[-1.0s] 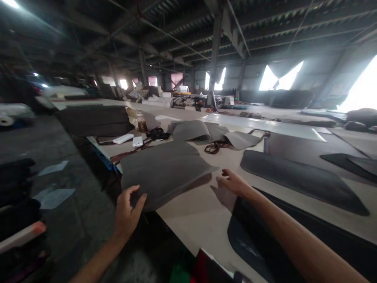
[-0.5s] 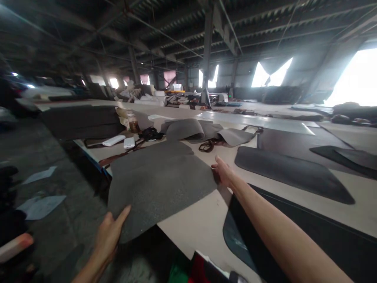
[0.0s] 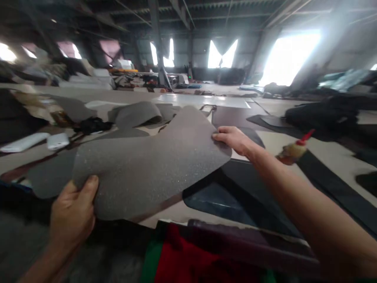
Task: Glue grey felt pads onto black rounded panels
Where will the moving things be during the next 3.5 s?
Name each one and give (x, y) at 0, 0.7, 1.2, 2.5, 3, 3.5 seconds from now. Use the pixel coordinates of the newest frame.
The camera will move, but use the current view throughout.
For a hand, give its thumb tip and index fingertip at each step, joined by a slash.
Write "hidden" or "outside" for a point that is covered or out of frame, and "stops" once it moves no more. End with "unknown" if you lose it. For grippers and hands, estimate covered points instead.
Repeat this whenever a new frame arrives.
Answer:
grey felt pad: (154, 167) (239, 176) (238, 183) (253, 193) (254, 192) (247, 193)
left hand: (100, 180)/(101, 177) (196, 172)/(193, 173) (200, 176)/(192, 179) (194, 177)/(190, 180) (194, 179)/(191, 182) (192, 179)/(191, 167)
right hand: (213, 138)/(215, 140) (318, 196)/(324, 203) (317, 203)/(322, 209) unknown

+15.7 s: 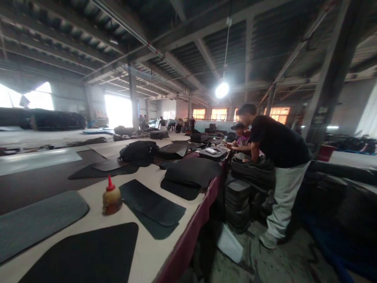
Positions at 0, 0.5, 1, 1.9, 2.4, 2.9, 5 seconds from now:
glue bottle with red nozzle: (111, 199) (111, 199) (111, 199) (111, 199) (111, 199) (111, 199) (39, 267)

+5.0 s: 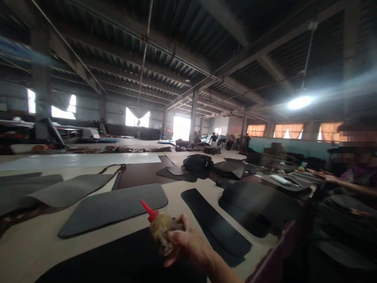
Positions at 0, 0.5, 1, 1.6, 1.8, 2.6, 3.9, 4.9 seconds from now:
glue bottle with red nozzle: (163, 228) (163, 231) (145, 249) outside outside outside outside outside
right hand: (170, 236)/(176, 225) (175, 232)/(170, 222) (151, 247)/(155, 238) outside/(112, 262) outside outside outside outside

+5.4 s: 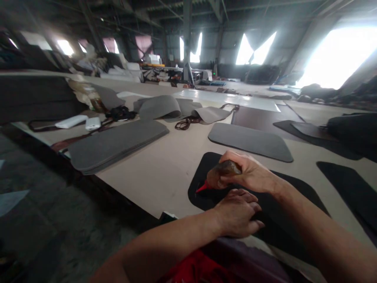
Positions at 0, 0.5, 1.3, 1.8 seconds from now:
glue bottle with red nozzle: (221, 175) (224, 164) (223, 166) (224, 159)
right hand: (222, 176)/(224, 169) (225, 167)/(227, 161) (226, 166)/(228, 161) (225, 161)/(228, 155)

